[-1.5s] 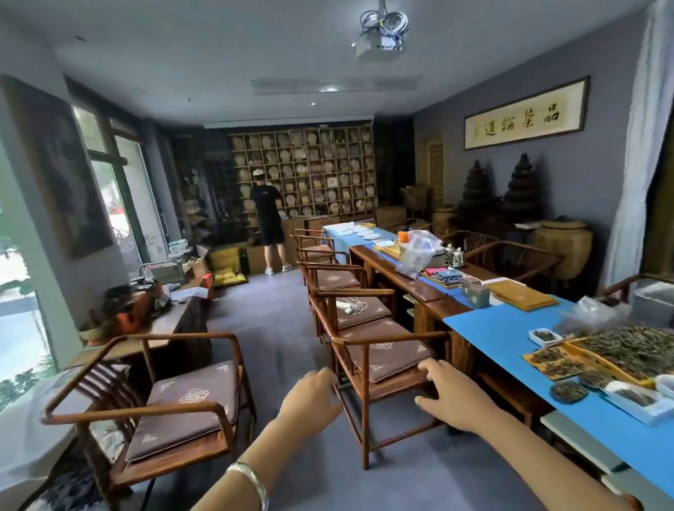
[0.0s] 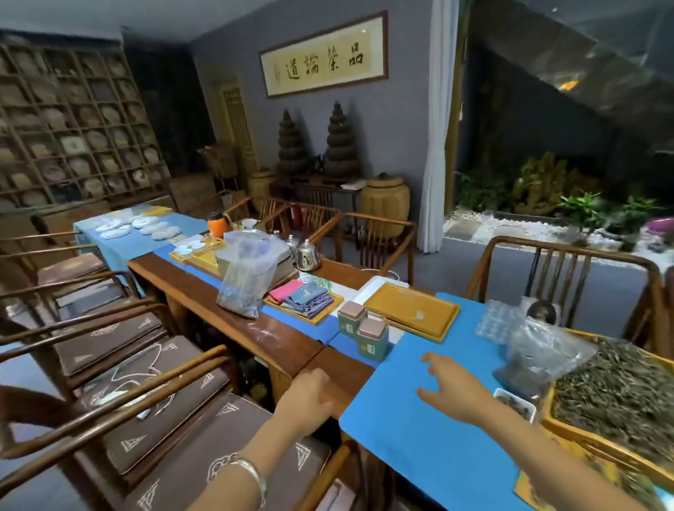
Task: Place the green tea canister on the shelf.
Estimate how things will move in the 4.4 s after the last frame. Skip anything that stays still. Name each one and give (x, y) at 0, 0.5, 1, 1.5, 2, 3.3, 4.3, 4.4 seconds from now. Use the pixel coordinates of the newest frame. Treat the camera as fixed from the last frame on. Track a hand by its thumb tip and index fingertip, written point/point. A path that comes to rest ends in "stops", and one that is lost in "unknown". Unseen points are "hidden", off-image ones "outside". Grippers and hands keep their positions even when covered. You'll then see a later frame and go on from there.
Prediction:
green tea canister with pink lid: (352, 320) (352, 320) (352, 317) (362, 314) (478, 340) hidden hidden hidden
green tea canister with pink lid: (373, 338) (373, 338) (373, 337) (407, 333) (541, 391) hidden hidden hidden
left hand: (328, 401)/(326, 382) (338, 339)/(329, 329) (350, 326)/(341, 302) (361, 320)/(361, 303) (474, 339)/(484, 323) unknown
right hand: (415, 388)/(421, 356) (389, 345)/(401, 325) (368, 341)/(380, 323) (397, 333)/(417, 325) (523, 381)/(572, 388) unknown

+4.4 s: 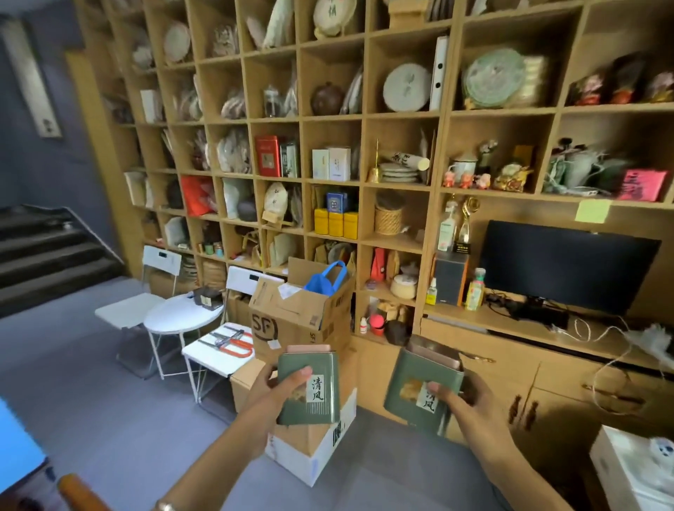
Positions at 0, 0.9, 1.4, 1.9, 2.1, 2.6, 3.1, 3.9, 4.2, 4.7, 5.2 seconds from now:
green tea canister with pink lid: (307, 386) (334, 263) (374, 227) (381, 225) (381, 228) stops
green tea canister with pink lid: (423, 386) (377, 261) (400, 226) (402, 230) stops
left hand: (308, 372)/(297, 359) (334, 255)/(330, 261) (375, 220)/(371, 224) (383, 220)/(378, 222) (382, 226)/(377, 224) (380, 234)/(378, 228) (378, 245)/(378, 223) (380, 244)/(376, 229) (380, 244)/(377, 229) (379, 245)/(377, 229) (376, 247)/(371, 227)
right hand: (426, 383)/(442, 367) (379, 262)/(387, 259) (402, 224)/(409, 226) (402, 231)/(411, 226) (404, 238)/(409, 228) (405, 244)/(411, 231) (398, 247)/(412, 231) (399, 248)/(412, 232) (399, 248)/(412, 231) (399, 248)/(411, 233) (396, 250)/(417, 232)

